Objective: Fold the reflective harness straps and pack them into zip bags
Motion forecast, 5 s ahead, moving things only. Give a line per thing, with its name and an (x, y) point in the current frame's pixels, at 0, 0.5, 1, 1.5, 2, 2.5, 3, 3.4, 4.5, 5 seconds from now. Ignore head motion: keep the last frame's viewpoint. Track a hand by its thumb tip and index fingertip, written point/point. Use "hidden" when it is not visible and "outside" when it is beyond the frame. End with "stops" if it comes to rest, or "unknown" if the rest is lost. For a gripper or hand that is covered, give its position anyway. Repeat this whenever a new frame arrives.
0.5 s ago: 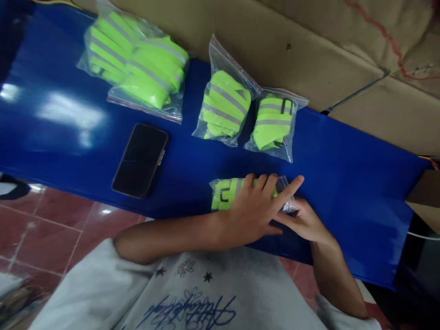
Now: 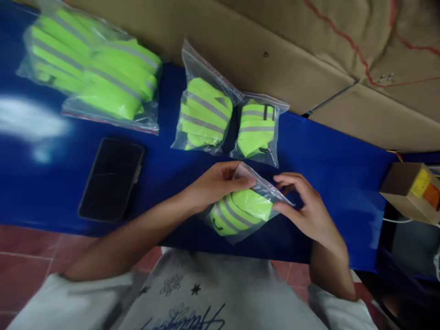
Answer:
zip bag with folded neon reflective harness: (243, 205) (246, 191) (249, 195) (253, 198) (255, 198) (256, 202) (259, 206) (260, 210) (260, 219) (260, 221)
left hand: (262, 183)/(257, 183) (242, 163)/(243, 170) (245, 167)/(246, 172) (245, 170)/(243, 171) (243, 168)/(244, 172) (248, 172)/(246, 176) (255, 177)/(253, 181) (257, 182)/(257, 185) (263, 197)/(262, 187) (264, 202)/(260, 184)
right hand: (272, 205)/(273, 188) (283, 187)/(284, 185) (282, 189)/(288, 193) (283, 184)/(285, 185) (284, 183)/(285, 186) (281, 186)/(283, 189) (277, 188)/(279, 191) (275, 192)/(275, 192) (273, 197)/(273, 196) (270, 199)/(269, 196)

